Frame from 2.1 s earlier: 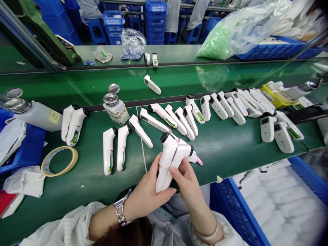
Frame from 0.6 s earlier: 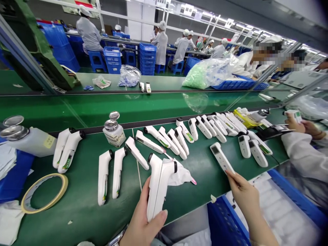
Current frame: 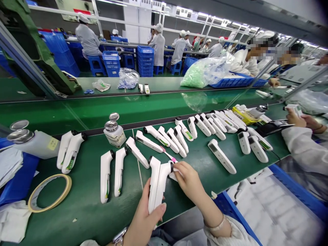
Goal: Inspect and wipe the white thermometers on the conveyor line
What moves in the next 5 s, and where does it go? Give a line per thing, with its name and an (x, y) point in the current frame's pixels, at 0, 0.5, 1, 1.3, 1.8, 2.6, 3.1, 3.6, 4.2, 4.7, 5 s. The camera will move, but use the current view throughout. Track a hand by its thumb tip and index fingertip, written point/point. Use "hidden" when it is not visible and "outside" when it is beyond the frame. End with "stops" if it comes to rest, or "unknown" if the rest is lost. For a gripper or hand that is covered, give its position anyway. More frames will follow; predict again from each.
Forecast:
white infrared thermometer: (154, 182) (157, 183) (158, 184) (158, 184) (155, 182) (159, 183) (163, 178) (161, 180) (159, 182) (154, 183) (154, 184)
white infrared thermometer: (162, 184) (165, 186) (166, 187) (166, 187) (164, 185) (167, 184) (171, 179) (169, 181) (168, 183) (163, 185) (163, 186)
white wiping cloth: (173, 176) (178, 174) (181, 177) (180, 177) (184, 177) hidden hidden hidden hidden (173, 174) (173, 174)
thin white cleaning swab: (177, 170) hidden hidden hidden (188, 170) (108, 119) (109, 123) (110, 123) (113, 121) (180, 168) (178, 172)
left hand: (163, 198)/(151, 180) (165, 201)/(154, 181) (165, 203)/(153, 182) (166, 205)/(153, 182) (163, 199)/(152, 181) (169, 207)/(155, 179) (164, 184)/(165, 180) unknown
right hand: (177, 170)/(171, 169) (177, 171)/(172, 168) (180, 176)/(173, 173) (180, 177)/(174, 173) (185, 171)/(181, 169) (117, 120)/(107, 120) (108, 124)/(110, 126) (108, 124)/(110, 125) (114, 122)/(114, 126) (179, 166)/(175, 166) (176, 169)/(171, 169)

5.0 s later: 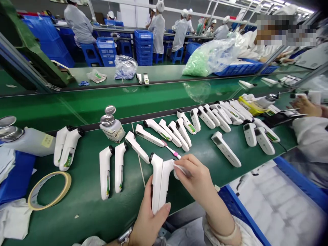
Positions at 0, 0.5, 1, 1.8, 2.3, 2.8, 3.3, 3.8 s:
white wiping cloth: (177, 173) (178, 173) (180, 176) (179, 180) (180, 180) (181, 179) (182, 178) (181, 182)

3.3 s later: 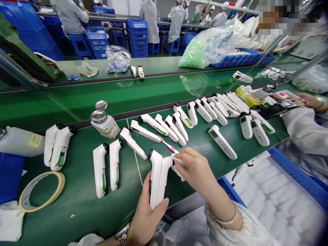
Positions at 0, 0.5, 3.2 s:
left hand: (163, 195)/(150, 174) (163, 195)/(149, 173) (159, 179)/(154, 173)

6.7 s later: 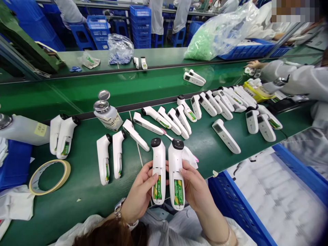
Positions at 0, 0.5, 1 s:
left hand: (159, 172)/(159, 161) (162, 176)/(161, 159) (158, 173)/(152, 158)
right hand: (179, 167)/(172, 158) (177, 167)/(172, 156) (176, 168)/(178, 152)

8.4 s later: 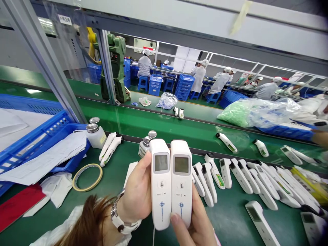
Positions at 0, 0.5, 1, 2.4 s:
white infrared thermometer: (161, 183) (166, 183) (168, 177) hidden
left hand: (155, 150)/(178, 151) (160, 157)/(175, 152) (174, 162)/(169, 150) unknown
right hand: (175, 209)/(187, 180) (175, 212)/(186, 184) (171, 216)/(183, 185) unknown

